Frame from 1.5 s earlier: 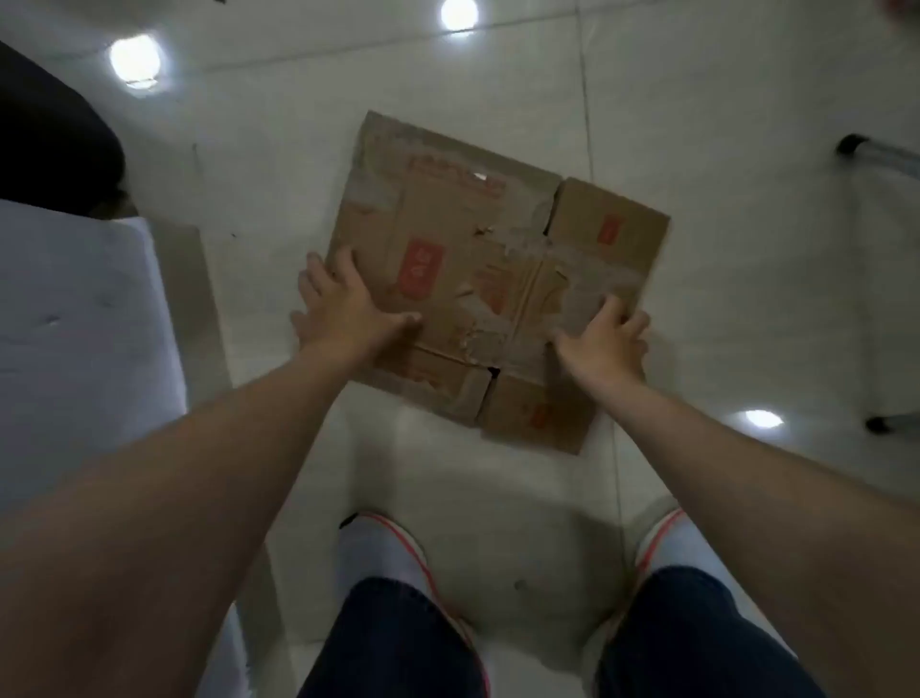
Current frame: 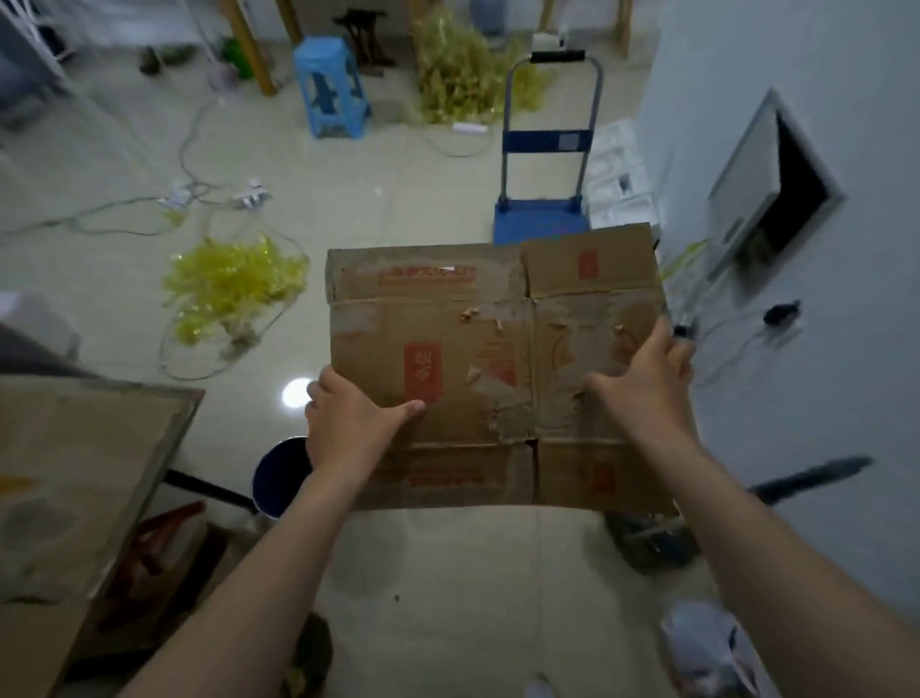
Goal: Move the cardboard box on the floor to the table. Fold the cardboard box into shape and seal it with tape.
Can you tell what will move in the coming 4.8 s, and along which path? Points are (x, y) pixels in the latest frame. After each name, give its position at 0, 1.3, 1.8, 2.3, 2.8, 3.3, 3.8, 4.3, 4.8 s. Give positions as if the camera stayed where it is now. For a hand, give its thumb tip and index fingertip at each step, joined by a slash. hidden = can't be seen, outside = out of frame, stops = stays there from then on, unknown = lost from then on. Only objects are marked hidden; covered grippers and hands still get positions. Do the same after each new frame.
brown cardboard box with red print: (500, 371) outside outside outside outside outside outside outside outside
left hand: (427, 394)/(333, 368) outside outside outside outside outside outside outside outside
right hand: (584, 369)/(665, 315) outside outside outside outside outside outside outside outside

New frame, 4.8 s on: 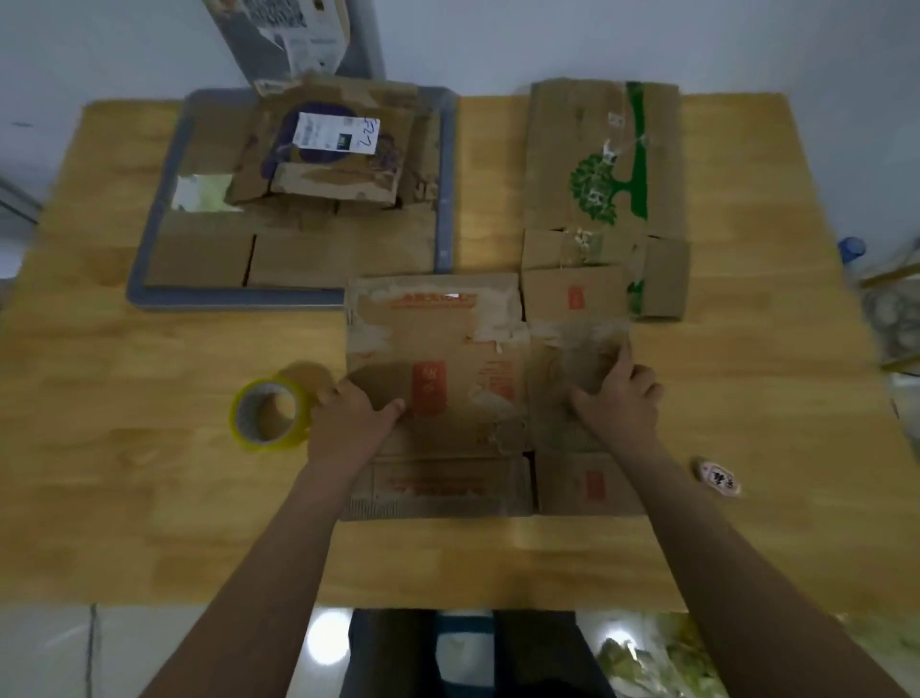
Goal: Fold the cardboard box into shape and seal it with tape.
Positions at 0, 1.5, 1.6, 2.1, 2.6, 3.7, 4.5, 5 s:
brown cardboard box with red print: (492, 393) (460, 518) (462, 534) (475, 603) (496, 606) (495, 521) (487, 527) (485, 490)
left hand: (402, 397)/(341, 384) (246, 466)/(208, 413) (262, 464)/(203, 405) (290, 507)/(341, 483) (309, 589)/(282, 498) (299, 401)/(355, 395) (330, 461)/(361, 436) (396, 447)/(322, 383)
right hand: (567, 384)/(632, 351) (676, 485)/(739, 422) (696, 534)/(718, 448) outside/(623, 583) (607, 607)/(596, 604) (600, 542)/(603, 491) (602, 541)/(614, 484) (582, 477)/(673, 414)

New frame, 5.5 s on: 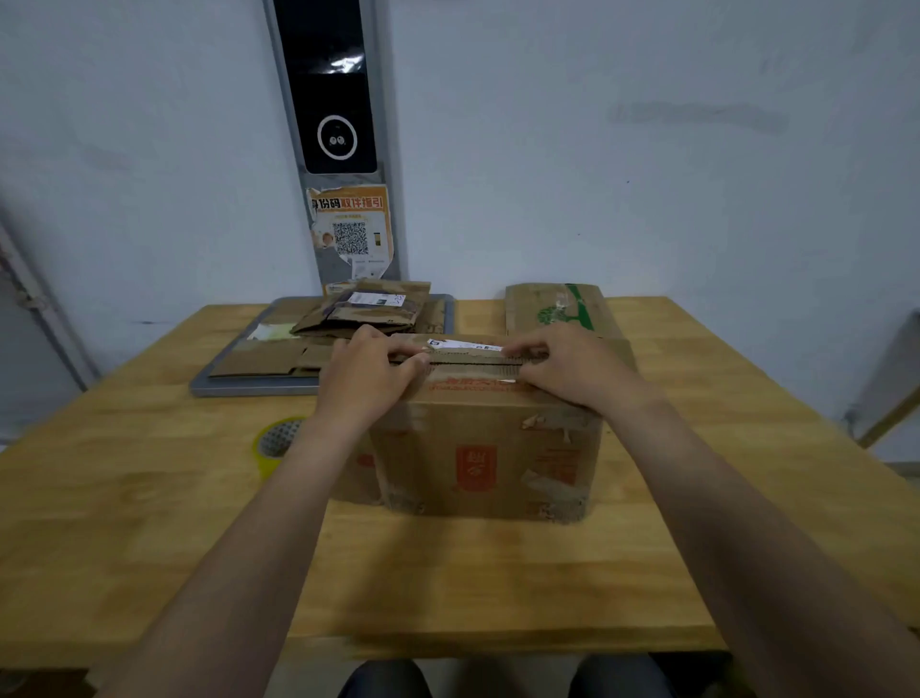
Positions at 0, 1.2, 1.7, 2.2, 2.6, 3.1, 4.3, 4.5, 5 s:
yellow tape roll: (280, 448) (398, 298) (514, 313) (492, 312) (493, 317) (497, 316) (481, 330) (498, 328) (466, 337)
left hand: (426, 353)/(422, 348) (427, 284)/(407, 309) (439, 323)/(442, 343) (433, 288)/(461, 343) (453, 309)/(452, 337) (450, 294)/(458, 322) (364, 322)/(366, 349) (349, 326)/(351, 353) (338, 387)/(344, 413)
right hand: (520, 365)/(501, 345) (460, 376)/(484, 319) (510, 336)/(531, 327) (522, 313)/(511, 308) (523, 324)/(508, 304) (519, 331)/(506, 299) (507, 333)/(512, 332) (536, 324)/(531, 315) (512, 325)/(520, 316)

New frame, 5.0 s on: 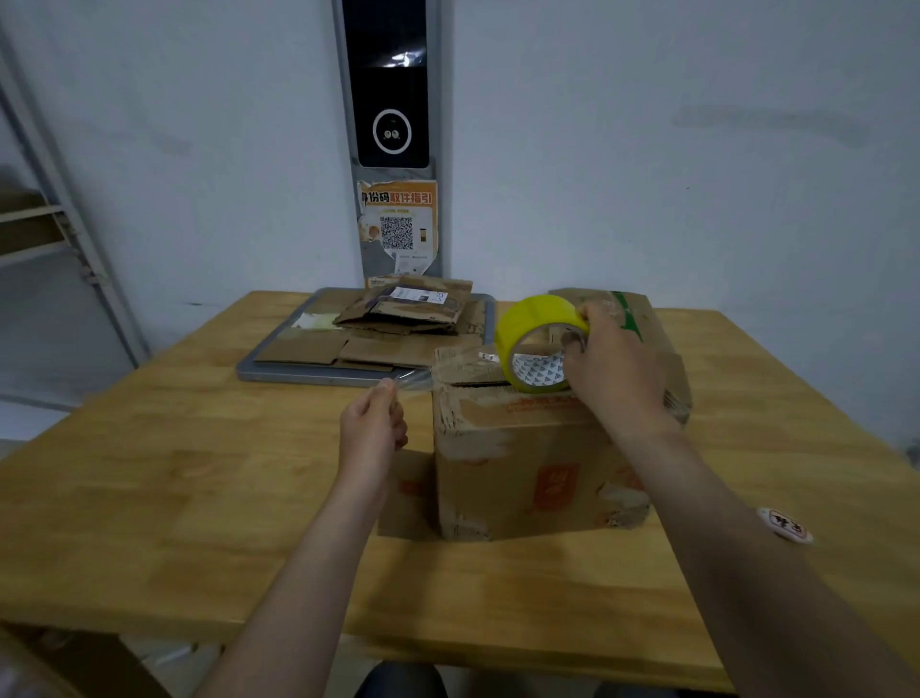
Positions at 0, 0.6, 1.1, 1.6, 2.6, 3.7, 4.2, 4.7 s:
brown cardboard box with red print: (540, 443) (540, 444) (544, 445) (538, 436) (537, 439) (488, 436) stops
yellow tape roll: (542, 344) (540, 345) (541, 345) (530, 336) (516, 336) (514, 338) (514, 338) (583, 342)
left hand: (388, 383)/(394, 411) (425, 399)/(450, 428) (488, 376)/(451, 359) (471, 378)/(471, 372) (501, 380)/(487, 341) (479, 378)/(453, 340) stops
right hand: (572, 333)/(580, 324) (569, 333)/(575, 319) (569, 336)/(575, 320) (540, 348)/(557, 321) (545, 328)/(540, 300) (543, 338)/(549, 342) (540, 328)/(541, 315) (609, 342)/(605, 323)

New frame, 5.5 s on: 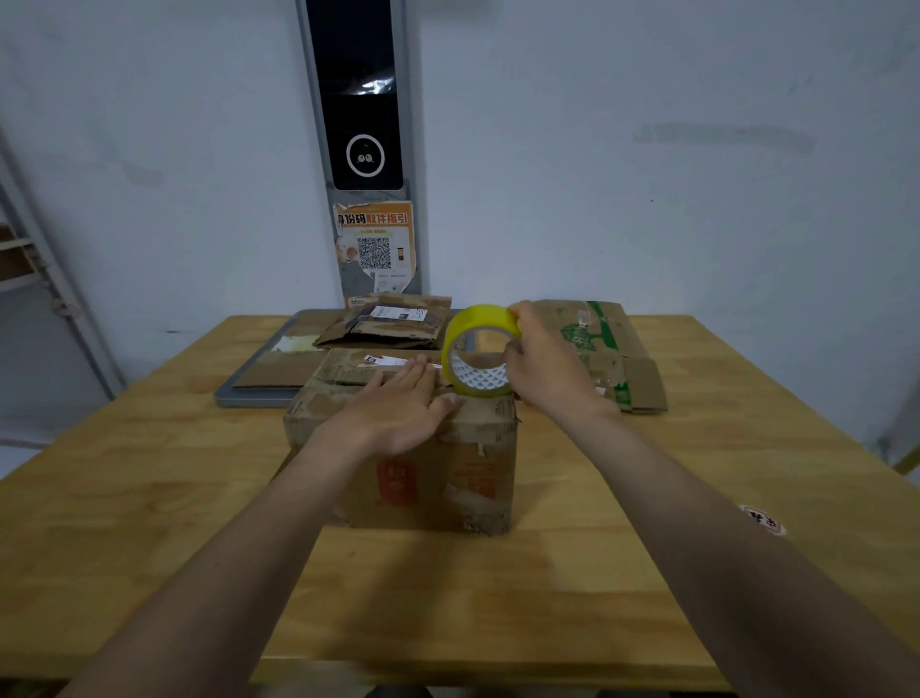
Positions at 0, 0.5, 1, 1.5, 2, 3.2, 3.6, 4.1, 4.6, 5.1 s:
brown cardboard box with red print: (405, 443) (404, 440) (402, 439) (437, 433) (451, 449) (497, 403) (504, 402) (498, 401) stops
yellow tape roll: (483, 351) (566, 398) (540, 420) (565, 463) (541, 545) (486, 484) (505, 473) (498, 505) (479, 522) (500, 517)
left hand: (451, 391)/(432, 359) (457, 393)/(430, 359) (493, 396)/(474, 361) (521, 435)/(527, 382) (474, 492)/(524, 444) (458, 405)/(444, 394) (488, 413)/(470, 428) (495, 454)/(501, 459) (503, 465)/(501, 479) (498, 460)/(511, 470)
right hand: (510, 340)/(504, 321) (602, 394)/(581, 371) (573, 422)/(553, 391) (546, 476)/(556, 436) (546, 579)/(544, 579) (477, 398)/(472, 364) (484, 410)/(481, 364) (484, 442)/(475, 367) (480, 444)/(471, 369) (502, 397)/(502, 355)

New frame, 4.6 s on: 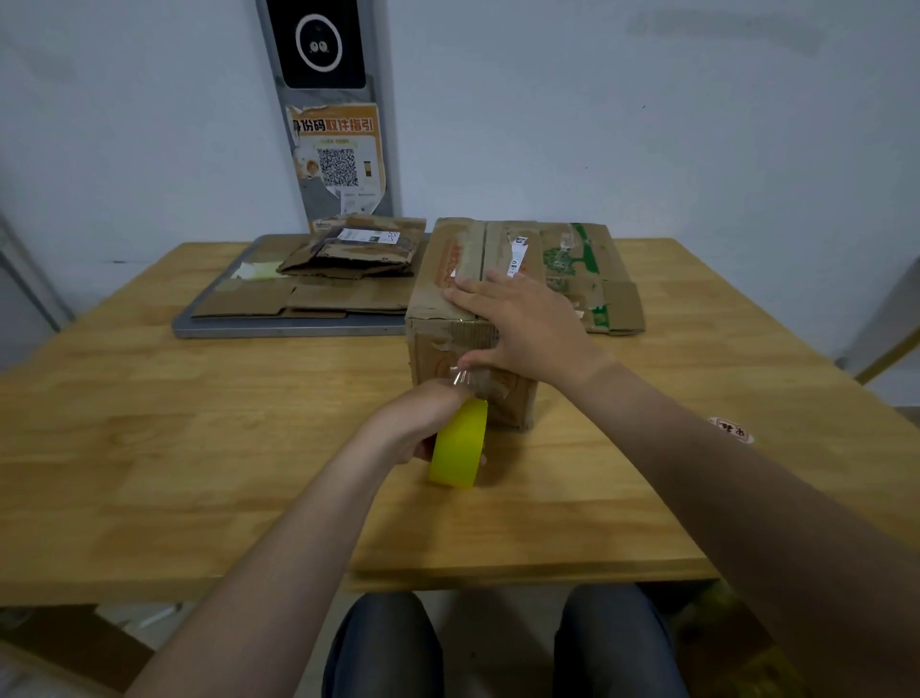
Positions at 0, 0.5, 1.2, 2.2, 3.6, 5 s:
yellow tape roll: (459, 442) (480, 436) (488, 441) (474, 445) (447, 446) (392, 356)
small white oval cutter: (732, 429) (732, 429) (682, 436) (557, 364) (529, 397) (570, 432)
left hand: (483, 386)/(481, 400) (478, 381)/(491, 390) (482, 385)/(490, 388) (466, 387)/(481, 393) (451, 394)/(466, 402) (415, 295)/(387, 305)
right hand: (459, 364)/(448, 285) (482, 312)/(482, 268) (687, 434)/(681, 439) (542, 366)/(535, 366) (522, 399)/(526, 408) (458, 377)/(449, 277)

